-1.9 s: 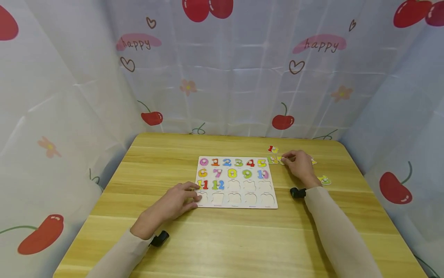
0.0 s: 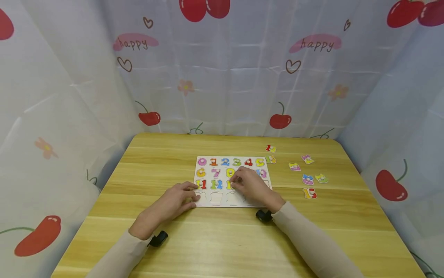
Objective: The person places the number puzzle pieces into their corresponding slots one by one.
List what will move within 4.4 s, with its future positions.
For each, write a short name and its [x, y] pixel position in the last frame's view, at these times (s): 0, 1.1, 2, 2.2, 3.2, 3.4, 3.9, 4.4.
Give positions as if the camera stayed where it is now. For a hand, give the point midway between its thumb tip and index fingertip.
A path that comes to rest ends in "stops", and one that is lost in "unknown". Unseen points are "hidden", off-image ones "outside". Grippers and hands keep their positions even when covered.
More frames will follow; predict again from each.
pink-yellow number 14 puzzle piece: [307, 159] [307, 159] [307, 159] [307, 159] [304, 162] [302, 160] [288, 161] [273, 165]
right hand: [232, 185] [272, 178] [296, 165] [302, 160] [306, 161] [305, 159] [291, 160] [275, 165]

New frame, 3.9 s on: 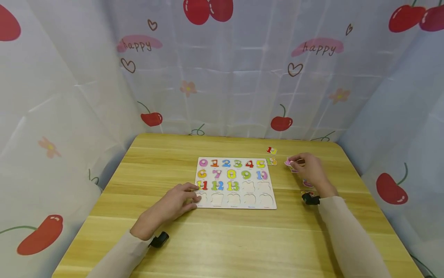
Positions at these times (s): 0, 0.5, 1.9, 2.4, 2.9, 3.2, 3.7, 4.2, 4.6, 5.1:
pink-yellow number 14 puzzle piece: [289, 163] [274, 167] [247, 186] stops
yellow-red number 15 puzzle piece: [309, 195] [309, 195] [309, 195] [309, 195] [309, 195] [309, 195] [307, 194] [301, 191] [276, 187] [264, 186]
right hand: [292, 162] [276, 167] [247, 187] [255, 184] [282, 179] [300, 181] [308, 196] [302, 192] [278, 188] [267, 187]

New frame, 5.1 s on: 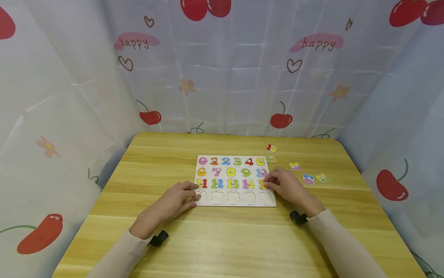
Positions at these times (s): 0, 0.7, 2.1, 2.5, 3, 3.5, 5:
green-orange number 16 puzzle piece: [271, 159] [271, 159] [271, 158] [270, 155] [260, 160] [238, 168] [199, 197]
right hand: [266, 185] [264, 184] [274, 158] [274, 156] [262, 161] [241, 172] [202, 198]

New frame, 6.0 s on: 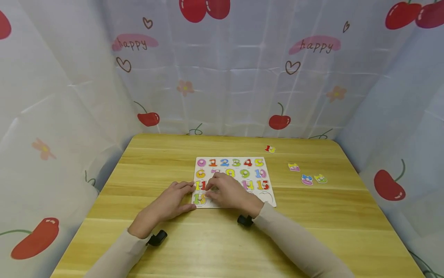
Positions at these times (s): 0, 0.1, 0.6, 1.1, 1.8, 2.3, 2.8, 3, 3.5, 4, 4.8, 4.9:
yellow-pink number 17 puzzle piece: [293, 167] [293, 167] [293, 167] [293, 167] [292, 167] [292, 167] [286, 164] [281, 165] [263, 170] [236, 185] [216, 198] [216, 198]
right hand: [208, 194] [213, 190] [245, 175] [280, 162] [295, 167] [295, 167] [290, 165] [284, 165] [266, 169] [240, 184] [217, 198] [217, 198]

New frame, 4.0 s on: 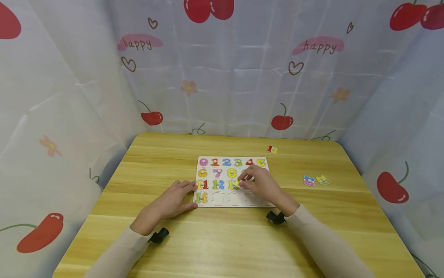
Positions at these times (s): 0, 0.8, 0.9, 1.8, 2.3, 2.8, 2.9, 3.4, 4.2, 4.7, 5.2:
yellow-pink number 17 puzzle piece: [237, 185] [217, 198] stops
red-yellow number 18 puzzle piece: [272, 149] [272, 149] [272, 149] [272, 149] [272, 149] [271, 150] [271, 152] [272, 155] [259, 166] [241, 189] [234, 198]
right hand: [241, 184] [219, 197] [218, 197] [229, 183] [260, 154] [272, 151] [273, 152] [275, 153] [260, 167] [242, 188] [235, 197]

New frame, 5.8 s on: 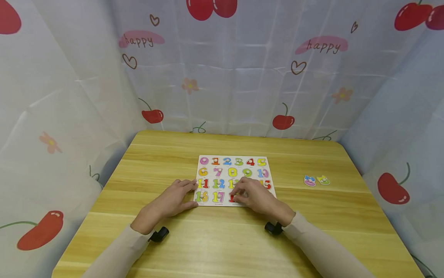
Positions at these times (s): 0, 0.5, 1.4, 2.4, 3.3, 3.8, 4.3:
yellow-green number 19 puzzle piece: [323, 180] [323, 180] [323, 180] [321, 178] [265, 187] [251, 198] [250, 198]
right hand: [234, 198] [253, 189] [322, 171] [325, 176] [267, 187] [253, 197] [252, 199]

